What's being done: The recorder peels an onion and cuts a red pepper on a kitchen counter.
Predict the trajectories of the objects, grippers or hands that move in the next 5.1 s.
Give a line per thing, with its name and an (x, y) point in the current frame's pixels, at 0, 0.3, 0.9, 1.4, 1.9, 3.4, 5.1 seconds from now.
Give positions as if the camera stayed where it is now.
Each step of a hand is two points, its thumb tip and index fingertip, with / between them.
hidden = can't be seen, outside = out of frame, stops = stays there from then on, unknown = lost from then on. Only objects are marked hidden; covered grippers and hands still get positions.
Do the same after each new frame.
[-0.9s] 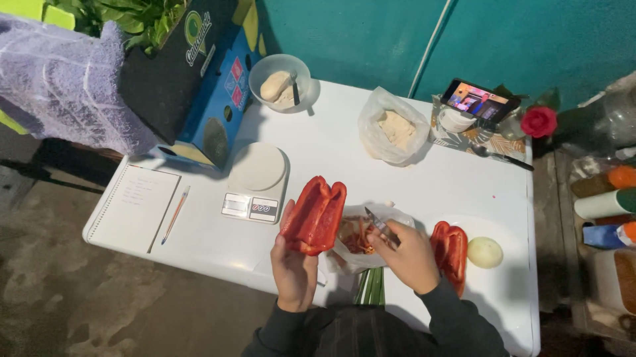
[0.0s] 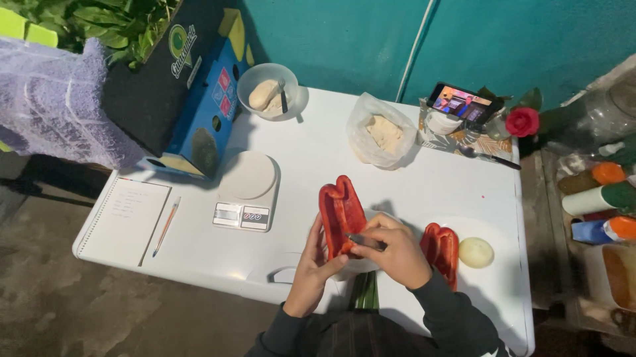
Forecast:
red bell pepper half: (341, 214) (333, 216) (319, 218) (320, 218) (375, 246) (443, 253) (446, 251)
small kitchen knife: (370, 242) (384, 223) (370, 230) (381, 230) (413, 276) (480, 255) (466, 256)
left hand: (348, 258)/(325, 213) (344, 255)/(317, 212) (332, 257)/(302, 215) (329, 255)/(314, 217) (368, 281)/(355, 235) (416, 309)/(410, 302) unknown
right hand: (356, 252)/(356, 236) (368, 228)/(368, 222) (358, 234)/(360, 225) (371, 237)/(373, 230) (385, 254)/(381, 251) (455, 255)/(487, 246) (444, 263)/(471, 252)

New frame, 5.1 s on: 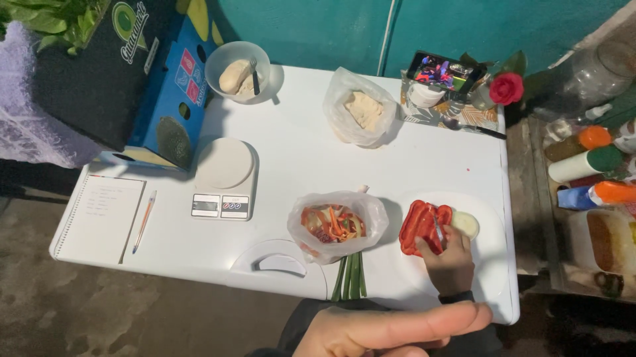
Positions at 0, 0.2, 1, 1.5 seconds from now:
small kitchen knife: (439, 231) (438, 232) (473, 242) (447, 254)
right hand: (418, 240)/(444, 226) (418, 239)/(444, 227) (466, 253)/(469, 239) (440, 258)/(448, 244)

